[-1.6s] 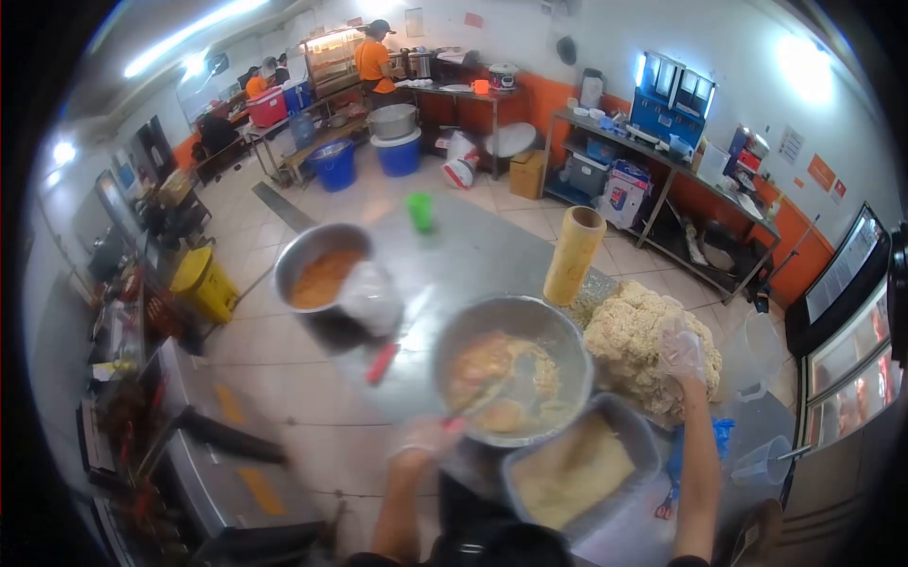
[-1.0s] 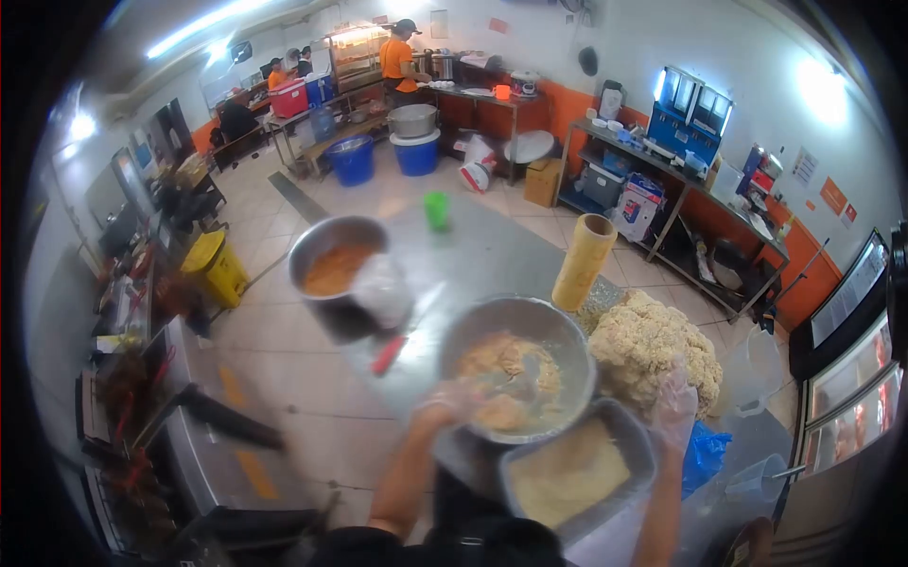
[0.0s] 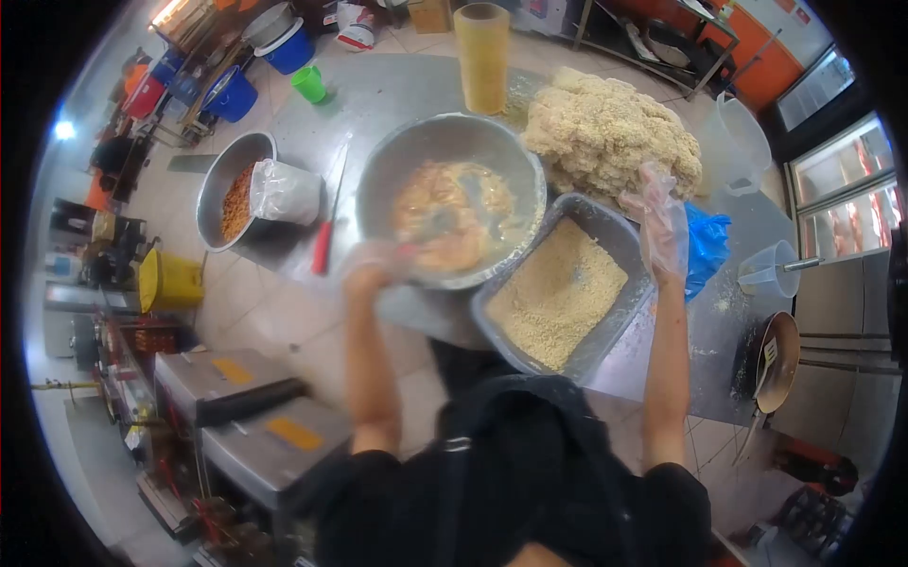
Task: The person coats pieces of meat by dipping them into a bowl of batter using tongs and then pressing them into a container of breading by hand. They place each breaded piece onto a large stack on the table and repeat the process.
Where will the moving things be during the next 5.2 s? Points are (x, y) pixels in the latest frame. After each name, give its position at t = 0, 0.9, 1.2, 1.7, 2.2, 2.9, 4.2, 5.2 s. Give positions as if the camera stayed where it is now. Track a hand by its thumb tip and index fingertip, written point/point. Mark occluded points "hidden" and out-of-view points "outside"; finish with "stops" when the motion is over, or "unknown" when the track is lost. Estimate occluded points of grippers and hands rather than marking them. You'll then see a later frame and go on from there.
metal tongs with red handle: (421, 238) (429, 220) (493, 286) (471, 273) (441, 269) (451, 276) (431, 280) (438, 278)
piece of meat: hidden (486, 195) (551, 296) (552, 291) hidden hidden (568, 266) (566, 261)
left hand: (415, 246)/(389, 261) (382, 245)/(368, 253) (450, 286)/(433, 282) (446, 291)/(432, 283) (403, 306)/(395, 300) (418, 303)/(407, 298) stops
right hand: (648, 186)/(645, 166) (688, 197)/(673, 181) (679, 200)/(655, 192) (576, 218)/(567, 235) (563, 247)/(557, 246) (532, 292)/(523, 296) (579, 263)/(575, 255) (567, 274)/(541, 260)

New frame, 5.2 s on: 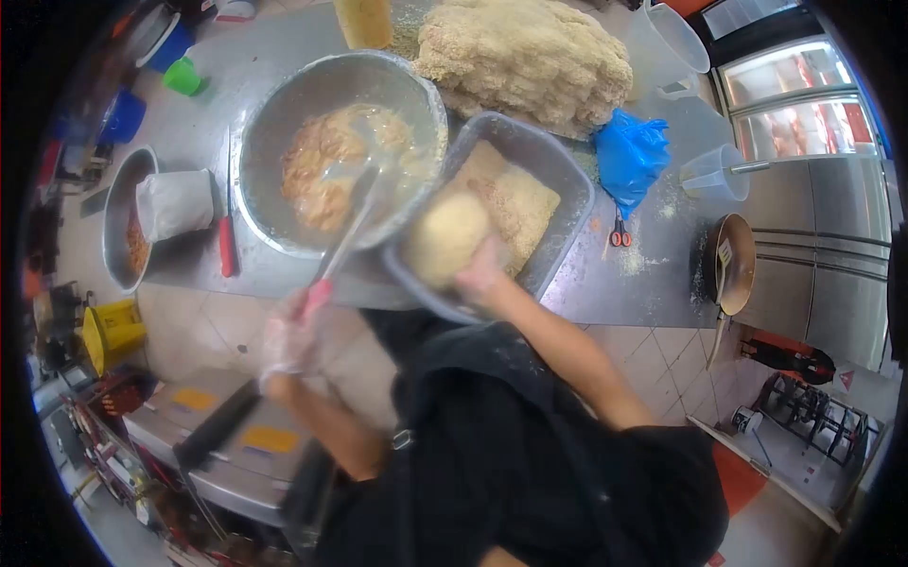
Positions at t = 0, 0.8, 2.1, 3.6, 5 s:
metal tongs with red handle: (340, 247) (349, 240) (319, 236) (304, 178) (354, 258)
piece of meat: (482, 191) (488, 183) (485, 20) hidden hidden
piece of meat: hidden hidden hidden (362, 155) (486, 244)
left hand: (323, 288)/(315, 284) (324, 282)/(318, 282) (303, 271)/(298, 277) (282, 200)/(272, 206) (329, 309)/(321, 298)
right hand: (486, 206)/(453, 197) (463, 187)/(484, 154) (490, 26)/(487, 13) (514, 59)/(498, 44) (479, 174)/(471, 176)

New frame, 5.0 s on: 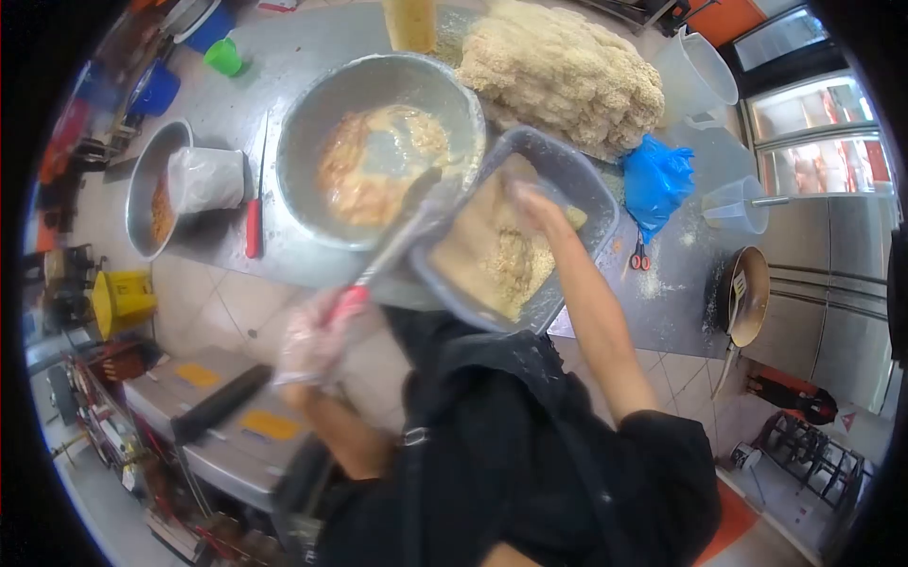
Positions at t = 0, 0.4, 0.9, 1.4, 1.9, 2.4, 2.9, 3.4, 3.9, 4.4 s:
metal tongs with red handle: (386, 252) (373, 252) (367, 254) (377, 252) (369, 255) (377, 253) (380, 245) (376, 251) (387, 244) (384, 243)
piece of meat: (511, 255) (510, 247) (509, 236) (507, 224) (509, 217) (510, 210) (510, 215) (512, 207) (515, 199) (521, 217)
left hand: (356, 298)/(348, 287) (342, 301)/(334, 287) (341, 298)/(333, 285) (350, 297)/(343, 287) (348, 295)/(345, 289) (354, 291)/(348, 284) (357, 288)/(350, 279) (354, 286)/(348, 281) (361, 277)/(354, 274) (354, 279)/(350, 275)
right hand: (510, 186)/(502, 187) (465, 216)/(461, 221) (494, 229)/(492, 227) (471, 217)/(494, 188) (504, 234)/(515, 219) (513, 238)/(513, 225) (479, 238)/(477, 249) (528, 226)/(527, 218) (491, 196)/(506, 173) (518, 229)/(522, 216)

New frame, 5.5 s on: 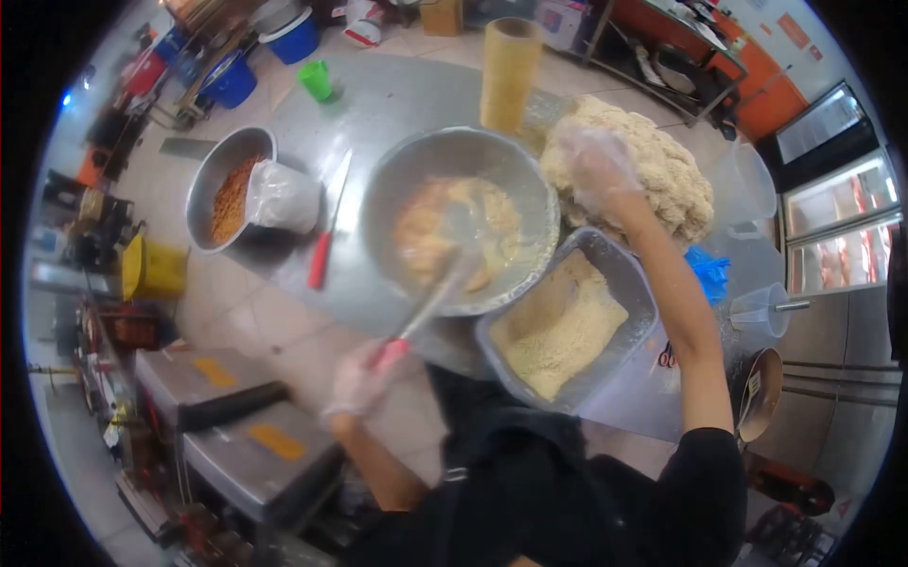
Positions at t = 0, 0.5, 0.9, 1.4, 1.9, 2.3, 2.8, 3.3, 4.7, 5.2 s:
metal tongs with red handle: (426, 308) (409, 279) (425, 271) (428, 264) (438, 265) (433, 245) (434, 231) (420, 235) (466, 305) (450, 304)
left hand: (403, 342)/(391, 341) (399, 296)/(376, 300) (415, 277)/(391, 277) (411, 278)/(384, 275) (401, 280)/(383, 281) (394, 262)/(373, 280) (415, 236)/(380, 249) (401, 241)/(371, 247) (430, 323)/(418, 329) (412, 329)/(400, 333)
right hand: (566, 157)/(565, 131) (589, 151)/(595, 134) (697, 132)/(700, 102) (778, 194)/(757, 170) (753, 177)/(723, 155) (736, 175)/(705, 153) (743, 202)/(712, 181) (761, 327)/(743, 294) (560, 277)/(555, 278) (560, 299)/(551, 283)

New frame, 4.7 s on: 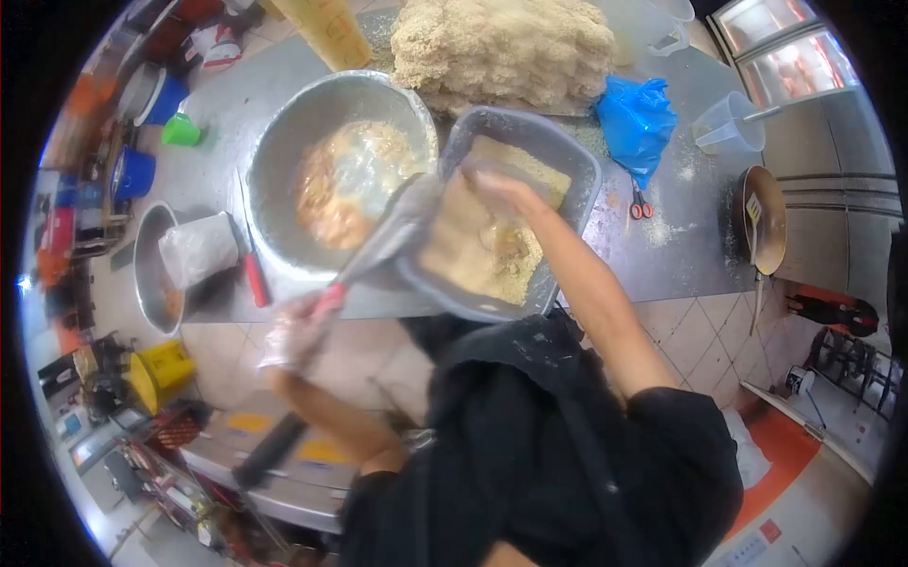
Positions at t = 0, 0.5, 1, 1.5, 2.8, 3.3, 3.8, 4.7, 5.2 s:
metal tongs with red handle: (366, 255) (355, 261) (359, 258) (365, 261) (359, 262) (358, 268) (361, 270) (354, 277) (362, 271)
piece of meat: (506, 241) (500, 233) (493, 225) (501, 231) (489, 207) (496, 235) (490, 205) (489, 185) (488, 175)
left hand: (335, 292)/(335, 301) (325, 305)/(326, 313) (333, 301)/(330, 305) (336, 306)/(338, 310) (336, 309)/(331, 313) (335, 319)/(337, 318) stops
right hand: (474, 173)/(471, 177) (476, 197)/(465, 184) (507, 231)/(495, 218) (515, 257)/(511, 249) (456, 202)/(479, 172) (479, 222)/(487, 207) (491, 235)/(489, 217) (526, 182)/(515, 185) (457, 184)/(472, 159)

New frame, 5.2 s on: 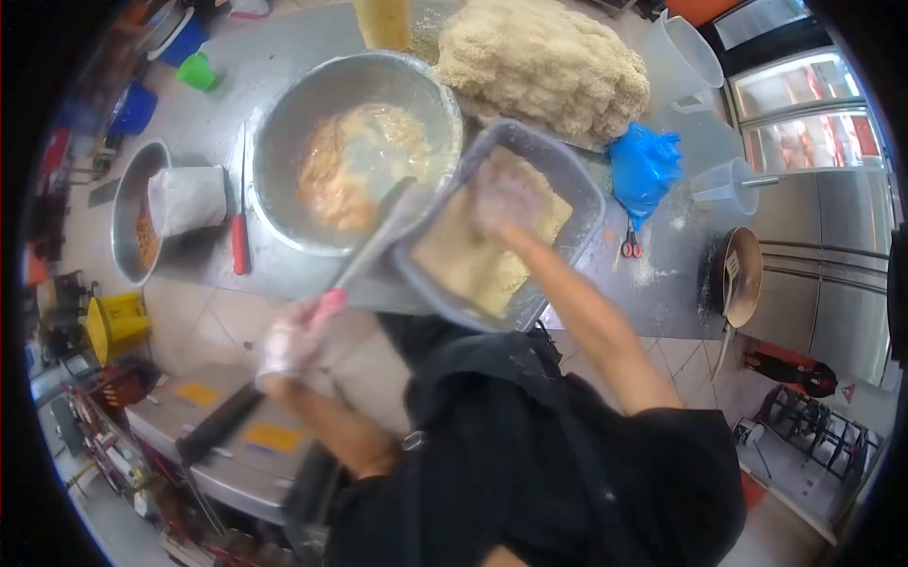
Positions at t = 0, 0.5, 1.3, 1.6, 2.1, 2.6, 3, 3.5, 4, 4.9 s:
metal tongs with red handle: (363, 255) (365, 254) (354, 239) (335, 243) (302, 203) (290, 216) (317, 215) (321, 209) (316, 182) (306, 174)
piece of meat: (499, 187) (500, 233) outside outside (485, 3) hidden hidden hidden hidden hidden
left hand: (332, 299)/(325, 302) (336, 295)/(330, 299) (325, 279)/(321, 288) (313, 276)/(311, 288) (291, 212)/(284, 238) (275, 220)/(267, 243) (294, 249)/(295, 275) (320, 220)/(294, 248) (312, 188)/(284, 199) (289, 166)/(266, 182)
right hand: (469, 189)/(486, 168) (506, 238)/(516, 212) outside outside/(490, 5) outside (565, 30)/(547, 30) (596, 50)/(567, 49) (613, 71)/(582, 66) (609, 70)/(581, 70) (626, 89)/(593, 88)

